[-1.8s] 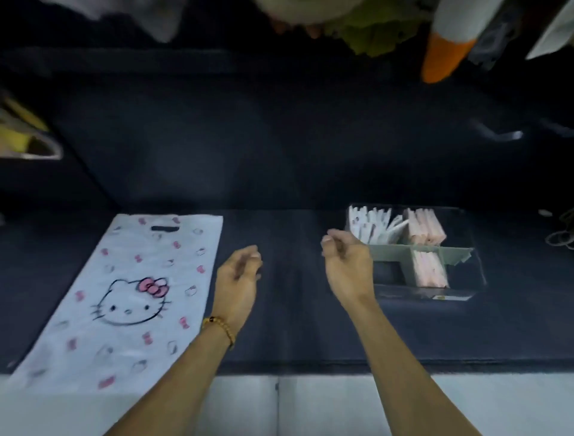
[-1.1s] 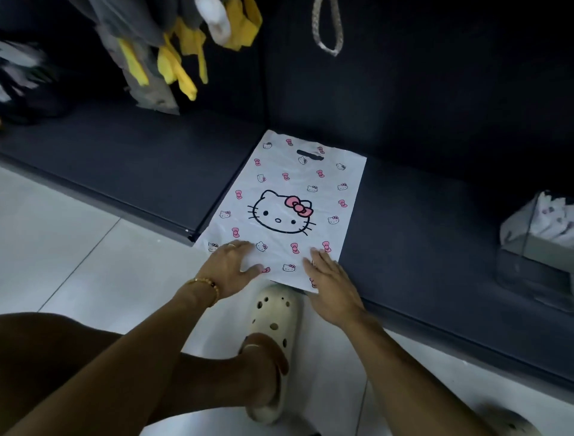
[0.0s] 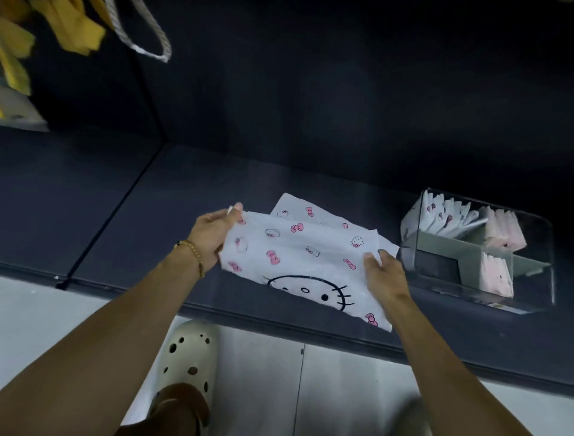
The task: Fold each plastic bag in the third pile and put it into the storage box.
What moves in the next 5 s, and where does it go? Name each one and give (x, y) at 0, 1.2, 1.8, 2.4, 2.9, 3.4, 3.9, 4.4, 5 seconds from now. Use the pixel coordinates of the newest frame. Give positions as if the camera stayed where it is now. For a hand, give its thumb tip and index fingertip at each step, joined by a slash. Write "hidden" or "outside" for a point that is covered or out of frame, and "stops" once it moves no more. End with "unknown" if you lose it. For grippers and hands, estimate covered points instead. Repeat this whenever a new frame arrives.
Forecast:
white Hello Kitty plastic bag: (307, 261) (307, 272) (308, 275) (299, 274) (303, 274) (306, 271) (304, 269) (303, 260) (295, 267)
left hand: (243, 205)/(247, 220) (263, 258)/(266, 233) (297, 262)/(292, 228) (318, 260)/(311, 231) (295, 297)/(282, 249) (292, 301)/(276, 246) (295, 305)/(286, 260) (261, 263)/(249, 277) (234, 238)/(223, 235)
right hand: (370, 253)/(376, 249) (368, 267)/(375, 265) (288, 229)/(293, 218) (331, 253)/(358, 236) (332, 254)/(357, 236) (308, 290)/(311, 262) (340, 322)/(339, 302) (350, 301)/(355, 297) (357, 266)/(362, 282)

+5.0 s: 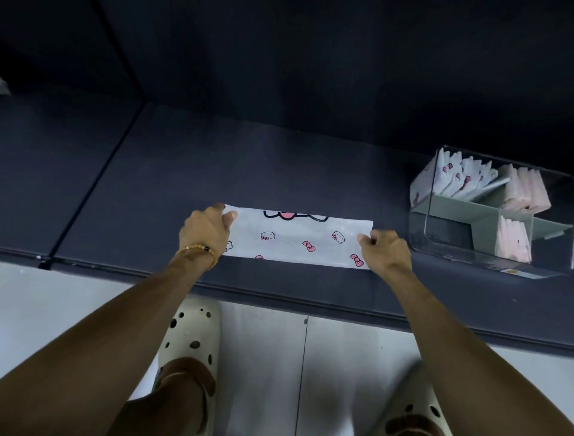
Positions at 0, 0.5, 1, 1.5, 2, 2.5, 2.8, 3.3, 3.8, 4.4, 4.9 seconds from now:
white Hello Kitty plastic bag: (296, 237) (291, 238) (295, 239) (290, 237) (290, 237) (293, 236) (292, 253) (305, 245) (304, 241) (303, 241) (299, 242)
left hand: (229, 209)/(217, 206) (239, 234)/(249, 206) (241, 241)/(246, 204) (243, 243)/(243, 203) (244, 243)/(243, 203) (244, 247)/(246, 209) (236, 315)/(253, 273) (284, 267)/(281, 274) (284, 251)/(267, 262) (293, 256)/(277, 241) (311, 255)/(329, 230)
right hand: (363, 234)/(368, 252) (339, 231)/(344, 215) (235, 229)/(250, 202) (285, 237)/(293, 207) (302, 243)/(306, 211) (341, 239)/(350, 214) (288, 289)/(295, 266) (316, 266)/(316, 280) (324, 241)/(331, 257) (317, 271)/(335, 247) (315, 271)/(336, 241)

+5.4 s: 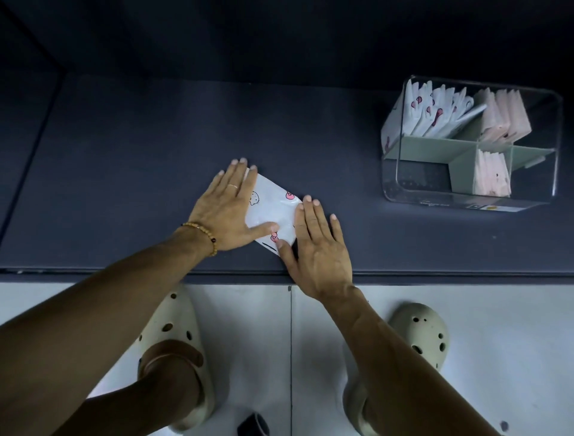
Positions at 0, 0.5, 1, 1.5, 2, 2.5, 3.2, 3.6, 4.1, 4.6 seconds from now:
white Hello Kitty plastic bag: (267, 210) (271, 236) (269, 230) (266, 217) (269, 220) (272, 222) (259, 221) (329, 190) (561, 154) (493, 106)
bunch of folded white bags: (430, 111) (430, 111) (430, 111) (430, 111) (430, 111) (430, 111) (430, 111) (430, 111) (436, 110) (402, 115)
left hand: (276, 224)/(253, 168) (273, 250)/(272, 192) (257, 245)/(260, 243) (247, 210)/(232, 189) (247, 218)/(252, 199) (261, 225)/(260, 198) (238, 232)/(234, 199) (312, 165)/(313, 174) (489, 115)/(484, 95) (424, 106)/(417, 108)
right hand: (282, 238)/(303, 205) (286, 284)/(283, 231) (282, 245)/(287, 241) (281, 196)/(291, 199) (284, 226)/(285, 196) (285, 232)/(289, 199) (269, 204)/(272, 216) (348, 167)/(340, 170) outside (511, 98)/(522, 97)

